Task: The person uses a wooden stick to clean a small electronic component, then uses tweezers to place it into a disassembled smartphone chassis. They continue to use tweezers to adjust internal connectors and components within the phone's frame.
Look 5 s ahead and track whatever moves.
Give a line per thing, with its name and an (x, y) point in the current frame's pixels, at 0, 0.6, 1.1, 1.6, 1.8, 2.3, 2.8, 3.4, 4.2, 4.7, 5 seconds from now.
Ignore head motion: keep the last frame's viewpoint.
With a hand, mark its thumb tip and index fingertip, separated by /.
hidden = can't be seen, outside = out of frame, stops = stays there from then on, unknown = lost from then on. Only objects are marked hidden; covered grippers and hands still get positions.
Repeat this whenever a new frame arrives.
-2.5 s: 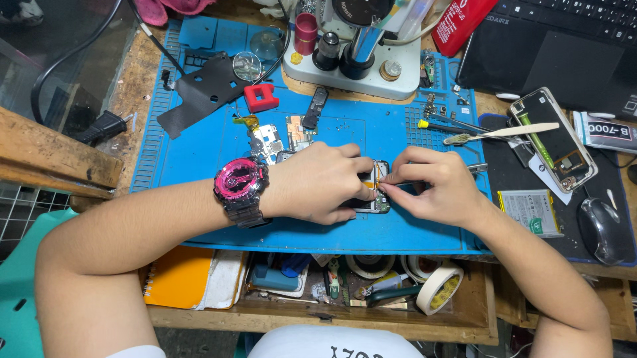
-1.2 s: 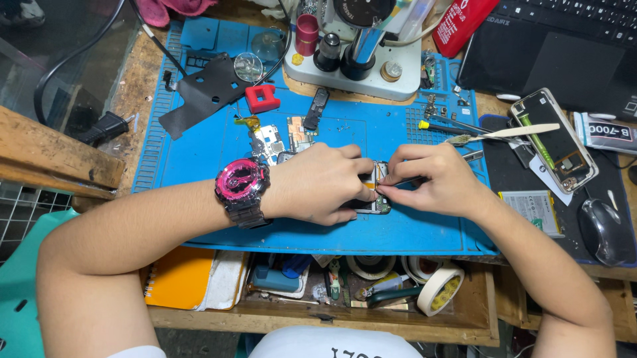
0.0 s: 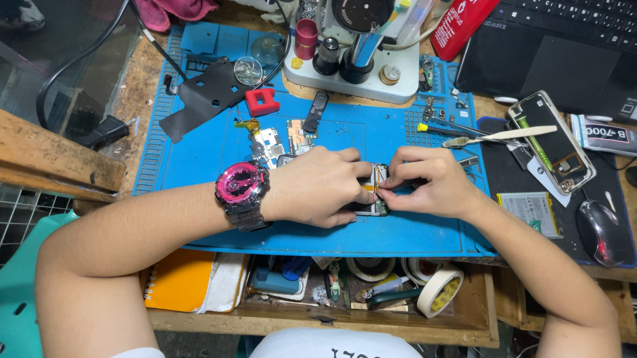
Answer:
metal tweezers: (412, 182) (412, 185) (410, 185) (410, 182) (410, 183) (410, 183) (411, 184) (400, 194) (391, 190) (387, 198) (385, 199)
right hand: (384, 194)/(391, 186) (386, 193)/(391, 188) (384, 194)/(389, 187) (382, 194)/(390, 187) (383, 195)/(391, 187) (382, 195)/(388, 187) (385, 196)/(391, 188) (385, 212)/(379, 192) (388, 197)/(382, 187) stops

